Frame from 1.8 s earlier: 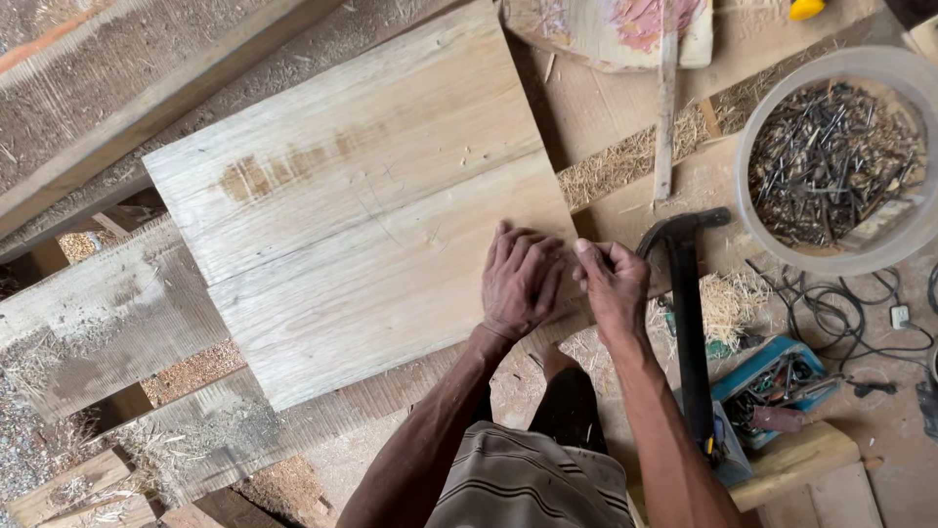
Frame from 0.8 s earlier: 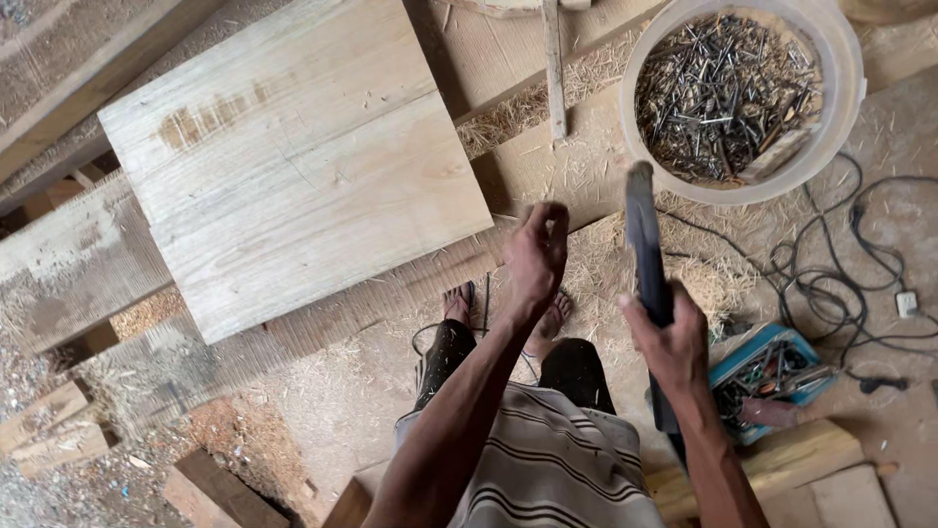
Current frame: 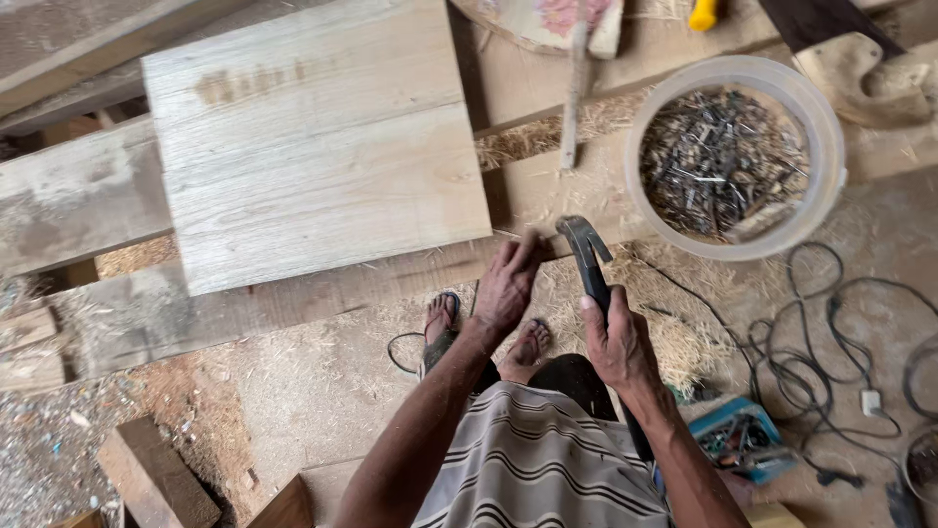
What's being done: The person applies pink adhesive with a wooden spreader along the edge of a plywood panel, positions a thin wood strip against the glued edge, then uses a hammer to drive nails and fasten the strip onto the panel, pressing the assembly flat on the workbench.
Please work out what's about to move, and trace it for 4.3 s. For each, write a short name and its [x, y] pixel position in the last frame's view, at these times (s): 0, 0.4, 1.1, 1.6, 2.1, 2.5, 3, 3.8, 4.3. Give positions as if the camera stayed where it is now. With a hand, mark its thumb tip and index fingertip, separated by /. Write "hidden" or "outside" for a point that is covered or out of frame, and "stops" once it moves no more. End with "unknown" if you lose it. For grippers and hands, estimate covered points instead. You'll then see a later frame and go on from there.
black-handled claw hammer: [604, 308] [600, 309] [550, 253] [403, 271] [336, 261] [333, 254] [330, 259] [364, 323] [329, 328]
small metal nail: hidden hidden [207, 286] hidden hidden hidden hidden [307, 307] [313, 304]
left hand: [524, 271]/[541, 240] [530, 266]/[540, 242] [216, 297]/[220, 288] [225, 283]/[227, 274] [228, 293]/[229, 286] [257, 268]/[254, 264] [252, 270]/[249, 267] [325, 342]/[293, 318] [330, 341]/[305, 313]
right hand: [587, 300]/[600, 306] [585, 305]/[594, 315] [536, 246]/[546, 244] [399, 279]/[424, 274] [344, 261]/[364, 253] [350, 254]/[369, 240] [349, 255]/[367, 235] [383, 324]/[409, 320] [351, 327]/[375, 313]

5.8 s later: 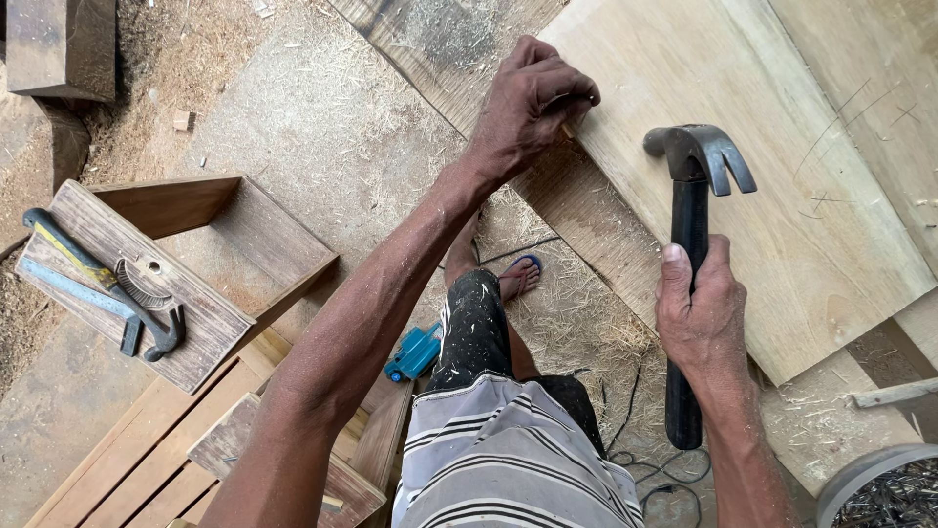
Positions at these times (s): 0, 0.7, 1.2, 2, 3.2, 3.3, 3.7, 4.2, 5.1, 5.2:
black-handled claw hammer: [689, 264] [686, 259] [671, 231] outside [885, 114] [825, 154] [712, 202] [713, 172] [753, 338] [708, 413]
left hand: [591, 105]/[594, 96] [597, 106]/[599, 94] [575, 117]/[590, 101] [701, 203]/[695, 166] [714, 202]/[747, 137] [712, 202]/[746, 135] [725, 193]/[764, 128] [708, 191]/[732, 145] [691, 182]/[727, 125] [695, 189]/[734, 128]
right hand: [670, 248]/[676, 255] [670, 245]/[674, 252] [644, 218]/[648, 225] outside [860, 112]/[865, 112] [822, 171]/[808, 154] [703, 219]/[706, 205] [717, 223]/[711, 213] [729, 365]/[753, 354] [698, 408]/[716, 396]

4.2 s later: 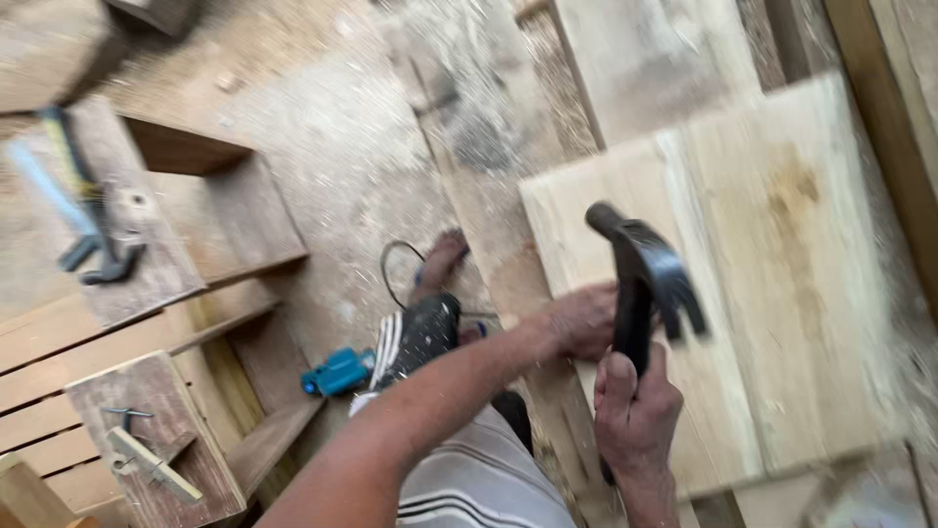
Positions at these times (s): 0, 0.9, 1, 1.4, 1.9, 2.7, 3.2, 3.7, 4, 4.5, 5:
black-handled claw hammer: [630, 330] [617, 474] [565, 527] outside outside [461, 513] [431, 483] [459, 497] [466, 493] [487, 510] [561, 448]
pale wooden panel: [721, 293] [721, 293] [721, 293] [721, 293] [721, 293] [686, 297] [679, 270] [667, 354] [660, 320] [664, 323] [668, 315]
left hand: [629, 340]/[657, 314] [617, 329]/[656, 298] [619, 336]/[660, 303] [575, 416]/[658, 429] [563, 421]/[653, 448] [617, 435]/[641, 398] [615, 417]/[629, 376] [612, 492]/[617, 466] [612, 466]/[635, 446] [656, 491]/[655, 467] [662, 481]/[667, 470]
right hand: [619, 371]/[621, 360] [591, 490]/[614, 488] [559, 519]/[577, 515] outside [541, 527]/outside [478, 510]/[461, 499] [447, 480]/[426, 468] [477, 492]/[455, 482] [484, 488]/[463, 476] [503, 510]/[483, 495] [557, 441]/[555, 462]

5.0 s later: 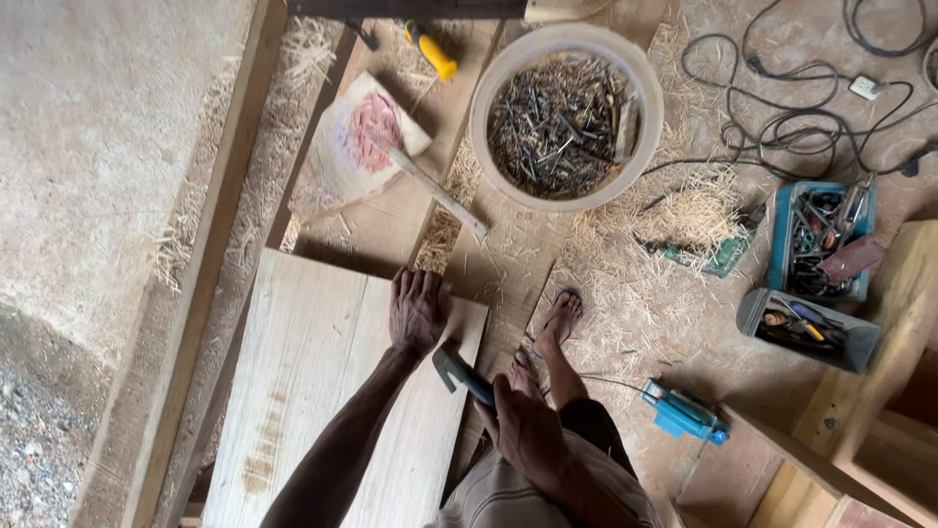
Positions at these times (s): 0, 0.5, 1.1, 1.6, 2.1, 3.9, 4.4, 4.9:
black-handled claw hammer: [481, 392] [468, 403] [464, 406] [483, 387] [502, 378] [664, 467] [585, 441] [533, 404]
left hand: [444, 282]/[438, 279] [540, 165]/[538, 163] [536, 148]/[539, 156] [479, 185]/[480, 172] [428, 341]/[428, 337] [438, 354]/[443, 347] [453, 345]/[453, 336] [465, 343]/[463, 332]
right hand: [477, 405]/[498, 377] [466, 418]/[491, 391] [464, 421]/[488, 389] [482, 401]/[503, 372] [494, 397]/[516, 384] [654, 490]/[657, 470] [575, 454]/[581, 455] [520, 420]/[537, 413]

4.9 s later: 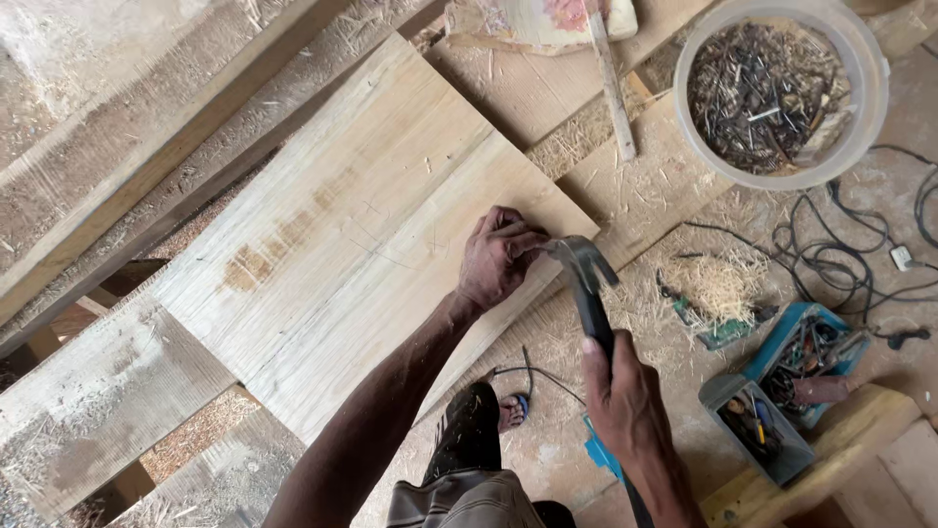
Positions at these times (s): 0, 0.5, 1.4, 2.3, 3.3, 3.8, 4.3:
black-handled claw hammer: [601, 340] [591, 339] [586, 342] [725, 443] hidden hidden hidden
small metal nail: hidden hidden hidden hidden hidden [453, 202] [469, 191]
left hand: [546, 254]/[550, 242] [544, 254]/[549, 244] [526, 253]/[541, 218] [589, 197]/[596, 182] [560, 176]/[559, 153] [451, 212]/[448, 207] [470, 200]/[466, 192]
right hand: [586, 347]/[592, 352] [585, 347]/[593, 354] [581, 349]/[591, 348] [725, 432]/[727, 438] [753, 344]/[755, 349] unknown

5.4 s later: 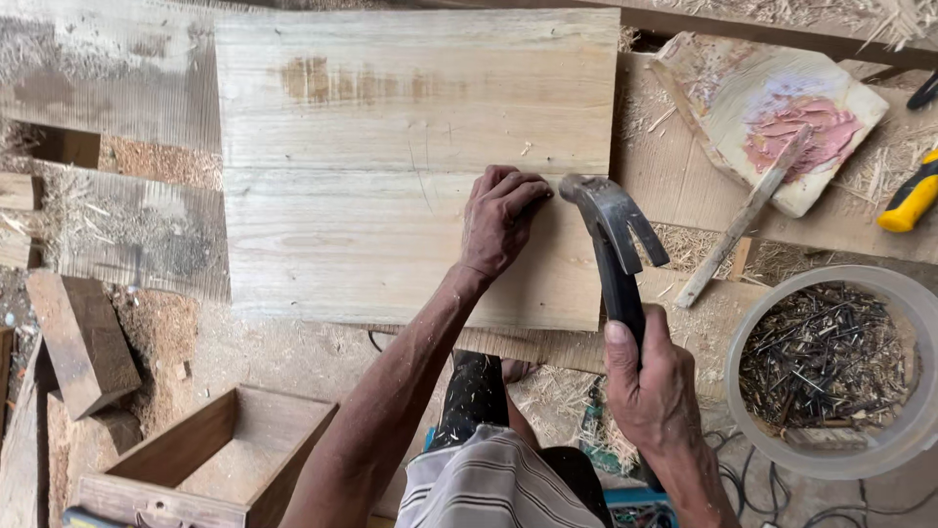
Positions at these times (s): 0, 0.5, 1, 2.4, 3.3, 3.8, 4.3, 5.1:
black-handled claw hammer: [623, 301] [608, 290] [639, 280] outside outside [727, 445] [673, 333] [485, 283]
small metal nail: [550, 194] [549, 195] [553, 161] hidden hidden hidden hidden hidden
left hand: [542, 199]/[546, 188] [544, 206]/[550, 190] [512, 213]/[526, 166] [656, 281]/[669, 269] [768, 316]/[777, 314] [738, 322]/[746, 319] [410, 294]/[413, 286] [314, 192]/[311, 182]
right hand: [617, 326]/[616, 324] [603, 314]/[613, 324] [615, 296]/[622, 298] outside outside [723, 473]/[746, 459] [672, 358]/[679, 327] [468, 295]/[488, 291]

